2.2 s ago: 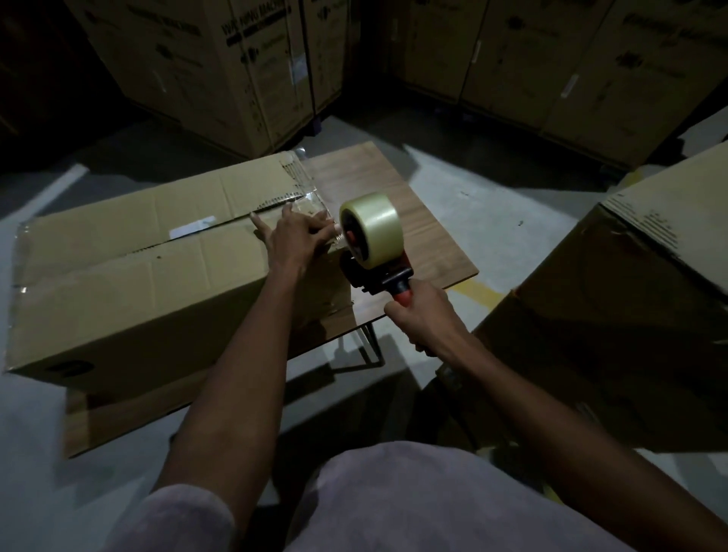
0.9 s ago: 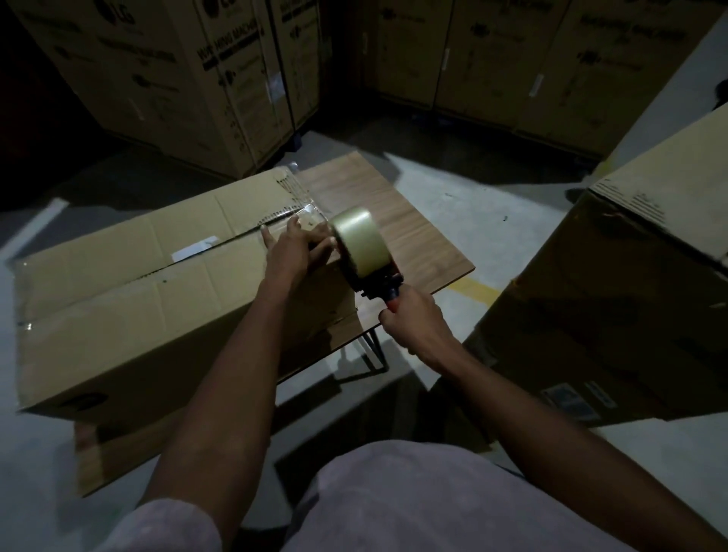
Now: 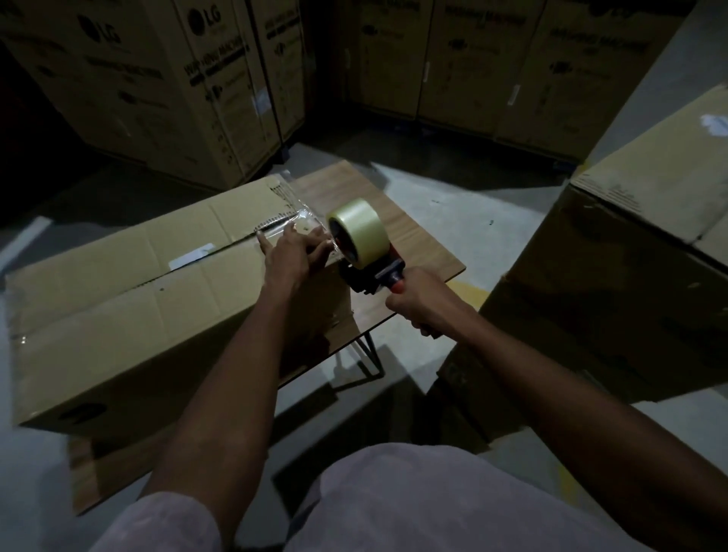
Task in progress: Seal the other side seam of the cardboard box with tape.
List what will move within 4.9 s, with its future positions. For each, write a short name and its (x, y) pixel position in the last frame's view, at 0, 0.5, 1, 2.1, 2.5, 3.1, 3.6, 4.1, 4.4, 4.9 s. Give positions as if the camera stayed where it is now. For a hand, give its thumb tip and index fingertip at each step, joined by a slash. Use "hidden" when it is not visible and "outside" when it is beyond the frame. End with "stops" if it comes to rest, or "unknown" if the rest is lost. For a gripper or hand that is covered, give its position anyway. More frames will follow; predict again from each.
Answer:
red tape dispenser with clear tape roll: (366, 253) (383, 253) (406, 242) (384, 221) (368, 228) (331, 182) stops
left hand: (325, 240)/(325, 238) (328, 241)/(327, 240) (351, 255)/(324, 237) (346, 254)/(320, 237) (344, 259)/(319, 229) (337, 260)/(320, 229) (345, 262)/(324, 227) (343, 252)/(327, 232) (339, 244)/(322, 246) (287, 210)/(282, 202)
right hand: (396, 300)/(399, 299) (392, 311)/(397, 310) (400, 299)/(406, 305) (375, 276)/(390, 270) (367, 284)/(383, 277) (370, 276)/(356, 265) (345, 259)/(340, 253) (344, 245)/(344, 250) (349, 245)/(350, 253) (325, 239)/(332, 218)

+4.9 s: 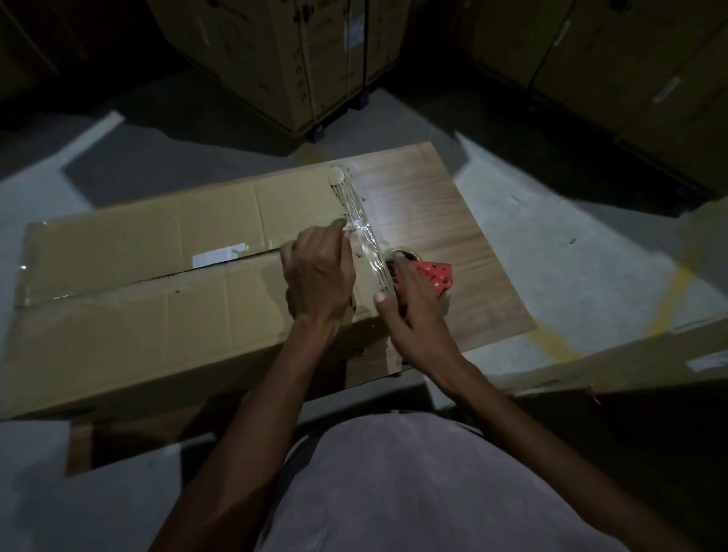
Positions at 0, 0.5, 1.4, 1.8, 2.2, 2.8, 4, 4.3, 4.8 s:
left hand: (342, 235)/(338, 221) (347, 239)/(331, 216) (342, 244)/(328, 213) (342, 240)/(328, 211) (341, 243)/(327, 212) (341, 243)/(325, 210) stops
right hand: (379, 291)/(394, 255) (395, 270)/(398, 252) (395, 214)/(362, 238) (367, 195)/(363, 216) (342, 174)/(348, 196) (335, 161)/(338, 185) (335, 160)/(333, 177) (343, 176)/(355, 184) (384, 277)/(369, 272)

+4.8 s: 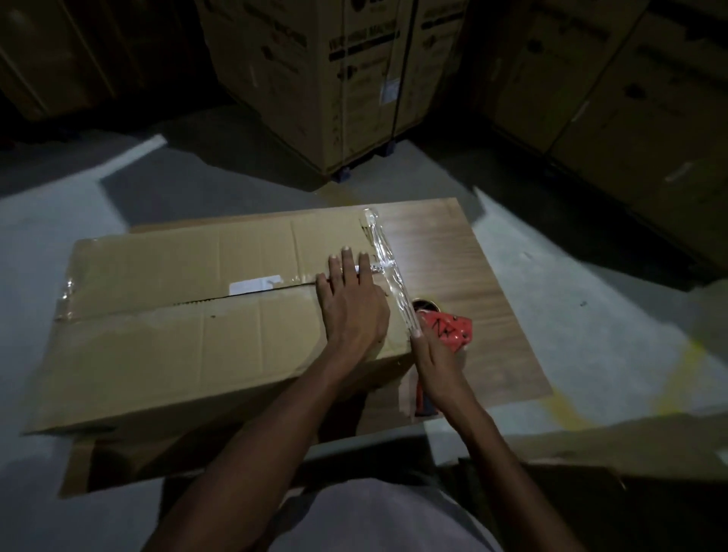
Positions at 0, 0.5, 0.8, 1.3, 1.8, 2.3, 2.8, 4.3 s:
taped cardboard box with narrow white label: (233, 319) (233, 319) (233, 319) (233, 319) (233, 319) (229, 325) (252, 308) (215, 303)
left hand: (374, 287)/(360, 252) (371, 285)/(358, 252) (372, 280)/(357, 249) (373, 279)/(358, 248) (374, 284)/(358, 250) (358, 285)/(361, 261) (193, 357)/(202, 331) (134, 302)/(126, 259)
right hand: (414, 328)/(398, 321) (401, 298)/(401, 306) (377, 247)/(379, 255) (368, 202)/(367, 225) (396, 263)/(387, 286) (403, 348)/(406, 345) (286, 370)/(319, 372) (222, 339)/(275, 341)

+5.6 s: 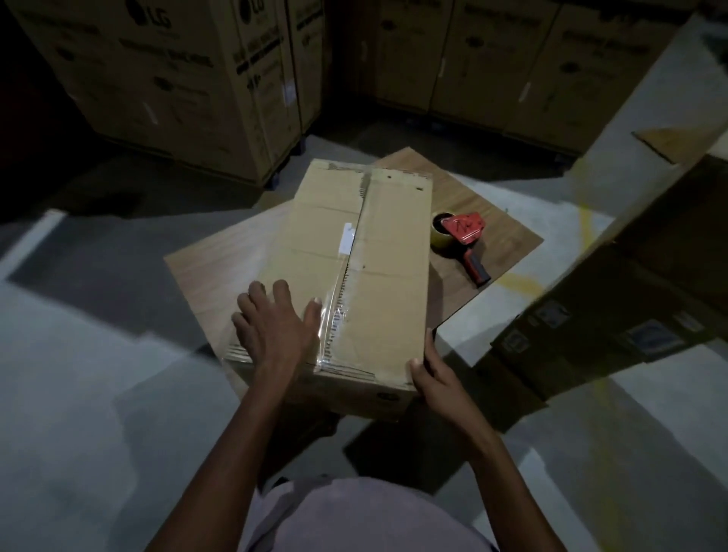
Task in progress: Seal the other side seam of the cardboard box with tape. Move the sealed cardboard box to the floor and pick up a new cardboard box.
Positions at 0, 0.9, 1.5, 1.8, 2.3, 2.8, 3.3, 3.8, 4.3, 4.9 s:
taped cardboard box with narrow white label: (347, 279) (331, 308) (340, 329) (337, 330) (338, 327) (334, 323) (341, 348) (427, 430) outside outside
left hand: (314, 301)/(284, 298) (291, 307)/(261, 303) (305, 325)/(255, 300) (339, 390)/(286, 307) (322, 359)/(271, 307) (300, 327)/(256, 317) (293, 335)/(262, 324) (373, 414)/(330, 377) outside/(606, 493) outside/(707, 454)
right hand: (408, 355)/(422, 324) (396, 296)/(429, 316) (376, 331)/(436, 303) (353, 360)/(421, 317) (342, 375)/(420, 331) (383, 343)/(426, 354) (411, 353)/(434, 375) (504, 472)/(525, 504) outside outside

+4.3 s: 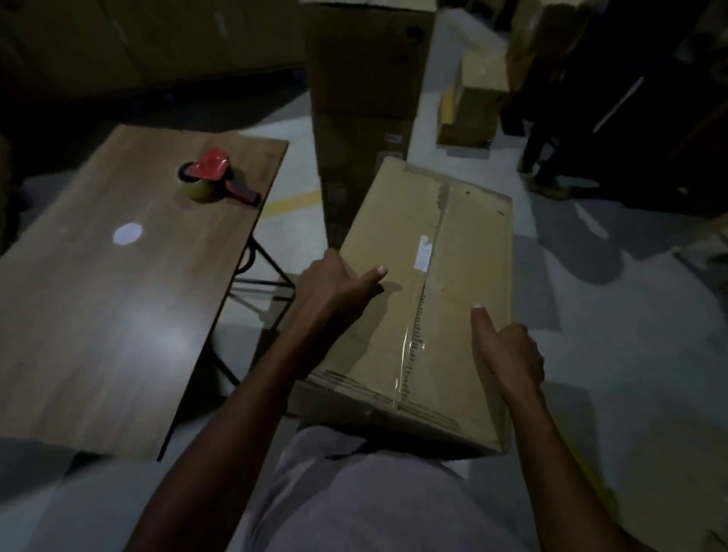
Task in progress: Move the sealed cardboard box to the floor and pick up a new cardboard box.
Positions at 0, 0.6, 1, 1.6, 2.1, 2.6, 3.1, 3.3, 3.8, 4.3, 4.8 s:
taped cardboard box with narrow white label: (419, 302) (474, 238) (461, 246) (445, 270) (438, 262) stops
cardboard box with torn white label: (366, 51) (366, 51) (366, 51) (366, 51) (366, 51) (366, 51) (366, 51) (366, 51) (368, 7) (374, 25) (305, 66)
left hand: (390, 271)/(347, 265) (458, 217)/(438, 210) (444, 245)/(432, 236) (429, 276)/(413, 264) (459, 243)/(448, 239) (441, 149)/(440, 144) (357, 24)/(359, 22) (327, 7)/(327, 10) outside/(308, 14) (326, 34)/(312, 51) (275, 106)/(254, 120)
right hand: (480, 304)/(508, 333) (514, 241)/(525, 269) (488, 260)/(501, 273) (464, 282)/(478, 285) (474, 256)/(480, 256) (467, 144)/(470, 137) (433, 41)/(440, 37) (414, 33)/(426, 42) outside/(441, 29) (428, 26)/(434, 31) (374, 64)/(384, 76)

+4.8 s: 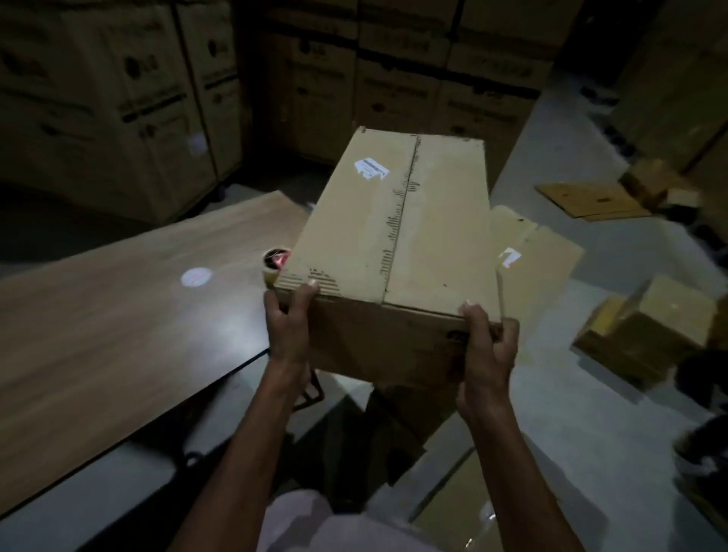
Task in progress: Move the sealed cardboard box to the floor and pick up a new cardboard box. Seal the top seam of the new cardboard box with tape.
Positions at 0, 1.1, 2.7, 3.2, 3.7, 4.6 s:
red tape dispenser with clear tape roll: (276, 262) (276, 262) hidden (310, 231) (282, 214) (233, 213)
cardboard box with torn white label: (396, 250) (161, 257) (175, 264) stops
left hand: (313, 283)/(298, 277) (79, 310)/(72, 321) (238, 265)/(214, 256) (237, 267)/(214, 256) (208, 250)/(215, 257) (178, 232)/(181, 240)
right hand: (463, 299)/(475, 312) (227, 277)/(236, 282) unknown

